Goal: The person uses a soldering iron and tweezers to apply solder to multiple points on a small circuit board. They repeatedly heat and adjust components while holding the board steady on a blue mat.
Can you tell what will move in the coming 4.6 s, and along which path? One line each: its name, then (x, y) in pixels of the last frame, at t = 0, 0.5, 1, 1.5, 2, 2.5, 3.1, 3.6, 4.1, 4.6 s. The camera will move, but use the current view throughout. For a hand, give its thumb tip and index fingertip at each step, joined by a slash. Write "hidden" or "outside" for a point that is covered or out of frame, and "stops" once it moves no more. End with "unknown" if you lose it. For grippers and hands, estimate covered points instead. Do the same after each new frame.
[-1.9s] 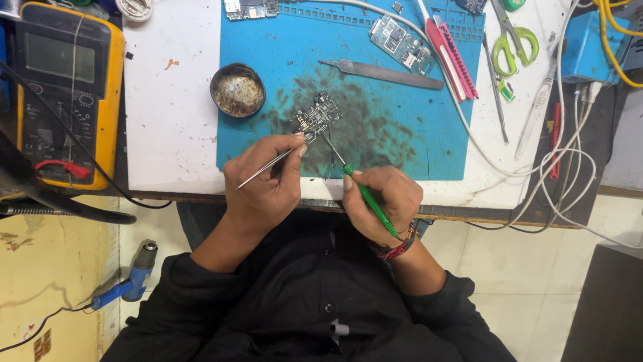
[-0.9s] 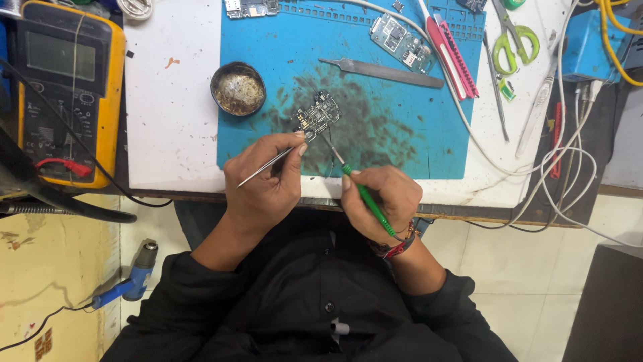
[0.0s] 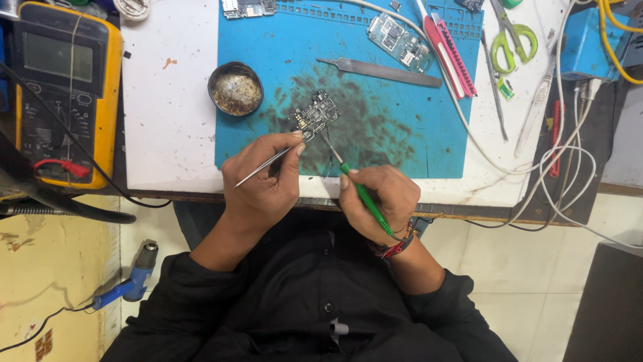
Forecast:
metal tweezers: (272, 160) (272, 160) (271, 159) (272, 160) (267, 142) (276, 146) stops
left hand: (299, 146)/(295, 138) (299, 147)/(293, 139) (297, 145)/(293, 139) (297, 145)/(293, 137) (303, 132)/(298, 126) (302, 138)/(300, 130) stops

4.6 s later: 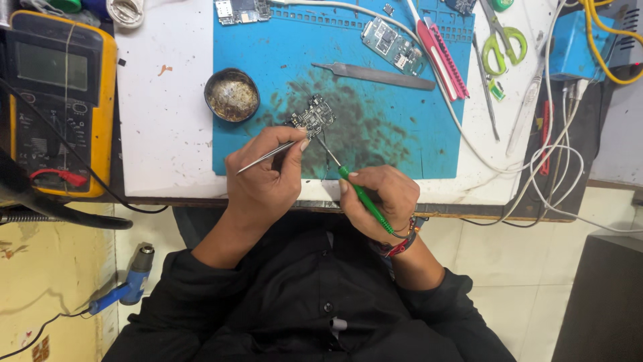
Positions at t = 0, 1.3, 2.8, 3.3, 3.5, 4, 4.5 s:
green soldering iron: (358, 188) (356, 187) (374, 147) (369, 174) stops
right hand: (345, 178)/(356, 175) (345, 179)/(356, 177) (361, 156)/(375, 117) (355, 164)/(365, 161) stops

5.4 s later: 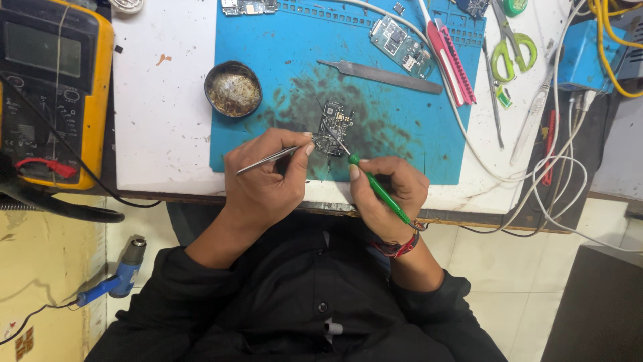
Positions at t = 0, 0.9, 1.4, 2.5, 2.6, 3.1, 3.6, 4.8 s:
green soldering iron: (370, 177) (370, 178) (369, 178) (380, 192) (378, 192) (390, 188) (348, 144) (378, 185)
metal tweezers: (277, 155) (278, 154) (278, 155) (288, 158) (287, 158) (285, 156) (264, 157) (284, 153)
small black circuit board: (334, 129) (334, 129) (334, 129) (334, 129) (334, 129) (334, 129) (319, 129) (316, 125)
left hand: (307, 143)/(305, 141) (308, 143)/(303, 139) (307, 143)/(304, 141) (318, 150)/(313, 144) (318, 150)/(312, 146) (316, 148)/(312, 142) (301, 143)/(293, 133) (315, 144)/(311, 138)
right hand: (358, 166)/(364, 164) (357, 168)/(363, 168) (357, 169)/(364, 169) (370, 181)/(378, 182) (369, 181)/(377, 183) (381, 174)/(384, 171) (317, 154)/(334, 116) (367, 175)/(375, 174)

